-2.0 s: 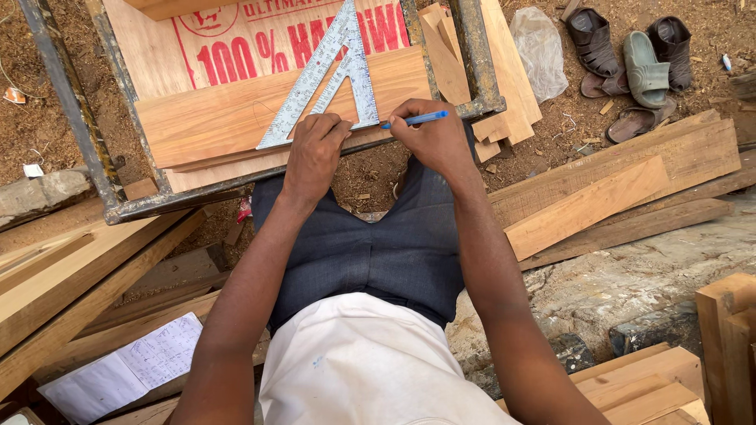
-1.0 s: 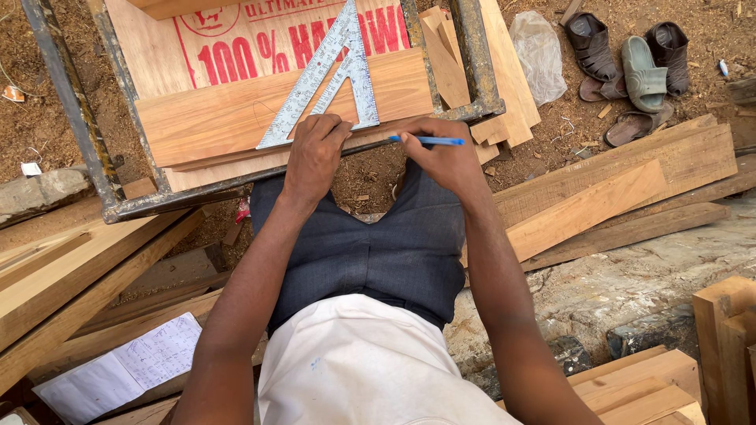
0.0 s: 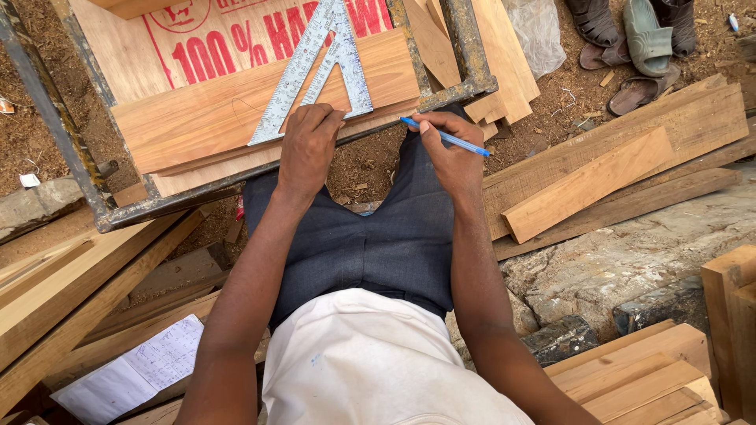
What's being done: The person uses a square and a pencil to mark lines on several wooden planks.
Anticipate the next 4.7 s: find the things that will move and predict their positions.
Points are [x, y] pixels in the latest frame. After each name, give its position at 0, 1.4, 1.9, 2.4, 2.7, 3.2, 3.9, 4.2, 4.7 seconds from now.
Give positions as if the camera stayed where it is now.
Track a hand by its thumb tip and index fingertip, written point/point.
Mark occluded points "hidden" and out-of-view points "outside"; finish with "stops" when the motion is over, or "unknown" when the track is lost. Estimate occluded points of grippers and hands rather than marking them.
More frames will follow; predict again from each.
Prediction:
metal triangular speed square: [321, 78] [315, 76] [334, 73] [358, 68] [359, 66] [357, 67] [353, 69] [350, 65] [280, 91]
blue pen: [446, 137] [379, 49] [451, 174] [461, 183] [464, 144] [424, 47] [422, 32] [445, 130] [346, 168]
left hand: [342, 126]/[342, 112] [331, 126]/[345, 108] [349, 123]/[361, 105] [378, 115]/[381, 101] [377, 113]/[381, 99] [378, 115]/[382, 102] [373, 114]/[379, 103] [368, 114]/[377, 102] [273, 133]/[269, 119]
right hand: [424, 125]/[417, 116] [359, 49]/[360, 43] [427, 163]/[423, 156] [441, 170]/[436, 164] [445, 129]/[442, 120] [404, 33]/[402, 28] [400, 27]/[399, 24] [424, 122]/[425, 119] [323, 181]/[329, 145]

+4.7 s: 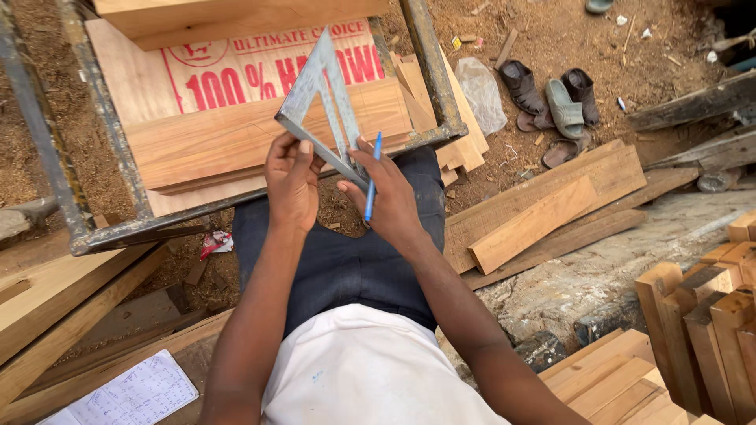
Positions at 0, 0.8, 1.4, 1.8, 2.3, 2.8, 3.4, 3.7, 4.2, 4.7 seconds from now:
metal triangular speed square: [324, 109] [231, 131] [237, 126] [236, 120] [227, 107] [247, 130] [221, 110] [221, 106] [213, 106] [236, 141]
blue pen: [373, 177] [314, 159] [318, 158] [238, 136] [211, 142] [216, 117] [210, 142] [209, 147] [199, 155] [225, 61]
left hand: [308, 144]/[303, 133] [277, 181]/[277, 173] [288, 176]/[286, 173] [289, 175]/[291, 169] [290, 174]/[289, 165] [291, 174]/[292, 167] [290, 176]/[290, 173] [293, 176]/[292, 173] [286, 180]/[287, 174] [276, 186]/[281, 172]
right hand: [350, 188]/[361, 157] [297, 172]/[295, 162] [302, 171]/[301, 161] [222, 156]/[222, 151] [209, 168]/[224, 158] [205, 148]/[210, 142] [203, 175]/[211, 167] [206, 180]/[215, 170] [200, 172]/[204, 164] [202, 73]/[196, 71]

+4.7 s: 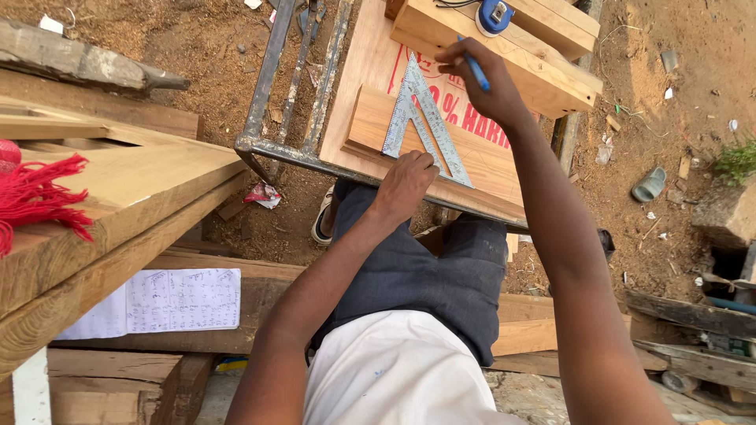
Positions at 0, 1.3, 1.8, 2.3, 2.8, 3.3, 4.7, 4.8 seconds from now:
metal triangular speed square: [421, 124] [408, 167] [520, 187] [548, 179] [527, 178] stops
blue pen: [475, 67] [602, 270] [538, 240] [559, 251] [558, 253] [562, 252] [551, 209] [555, 208]
short flat wooden plank: [446, 153] [529, 188] [459, 155] stops
left hand: [425, 177]/[436, 168] [402, 227]/[405, 222] [499, 202]/[492, 191] [527, 219]/[536, 208] [510, 213]/[519, 207] [509, 209]/[518, 206] [498, 218]/[504, 203] [497, 219]/[502, 203]
right hand: [451, 63]/[444, 58] [629, 246]/[621, 219] [532, 226]/[536, 212] [554, 240]/[560, 226] [555, 239]/[559, 226] [557, 239]/[560, 225] [550, 197]/[543, 191] [552, 196]/[544, 191]

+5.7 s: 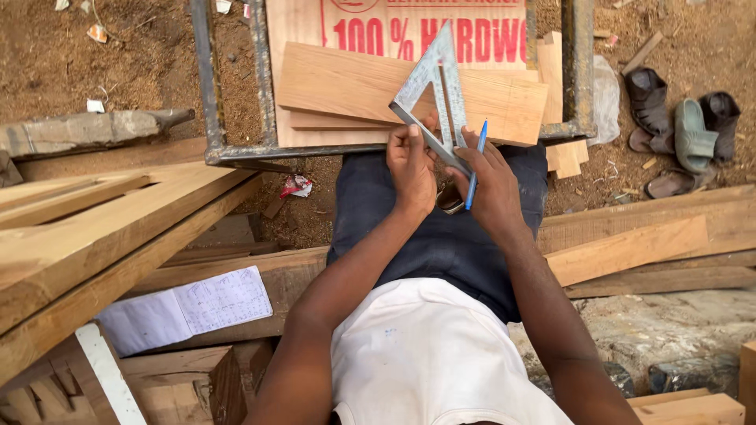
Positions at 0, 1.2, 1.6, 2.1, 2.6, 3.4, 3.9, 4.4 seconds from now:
metal triangular speed square: [435, 100] [367, 82] [370, 82] [370, 83] [371, 84] [381, 109] [376, 113] [376, 95]
blue pen: [476, 165] [430, 136] [435, 134] [438, 134] [436, 126] [334, 86] [328, 72] [321, 57]
left hand: [416, 130]/[419, 130] [393, 139]/[392, 138] [397, 142]/[394, 139] [398, 143]/[395, 138] [395, 139]/[395, 137] [390, 150]/[394, 141] [388, 155]/[393, 143] [393, 144]/[394, 139]
right hand: [451, 174]/[461, 153] [410, 142]/[407, 114] [413, 141]/[419, 132] [414, 140]/[422, 132] [410, 125]/[410, 112] [326, 95]/[344, 96] unknown

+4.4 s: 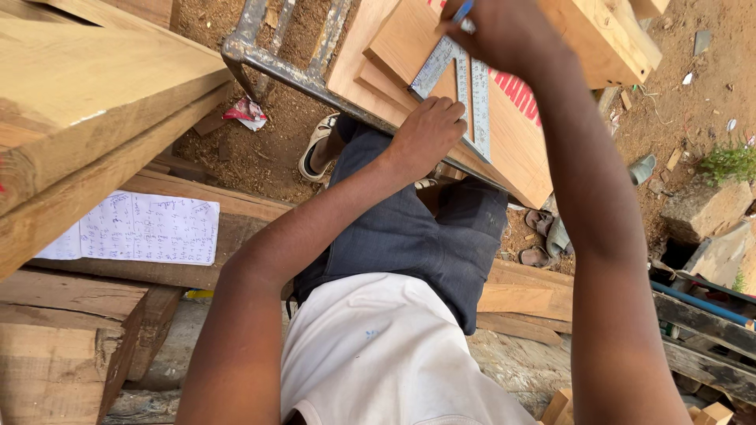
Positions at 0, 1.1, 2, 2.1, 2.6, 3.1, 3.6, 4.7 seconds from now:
metal triangular speed square: [458, 83] [466, 69] [456, 78] [454, 77] [454, 81] [449, 61] [454, 66] [284, 82]
blue pen: [462, 14] outside [460, 45] [448, 47] [438, 39] outside [451, 50] [458, 9]
short flat wooden plank: [461, 97] [461, 97] [461, 97] [461, 97] [461, 97] [461, 97] [461, 97] [530, 108]
left hand: [445, 137]/[448, 133] [448, 139]/[447, 139] [440, 125]/[440, 124] [440, 125]/[441, 124] [441, 124]/[443, 122] [439, 127]/[441, 126] [444, 140]/[445, 142] [299, 154]/[308, 139]
right hand: [430, 46]/[440, 37] outside [435, 47]/[429, 50] [426, 49]/[419, 53] [414, 47]/[413, 52] outside [429, 47]/[427, 39] [409, 60]/outside

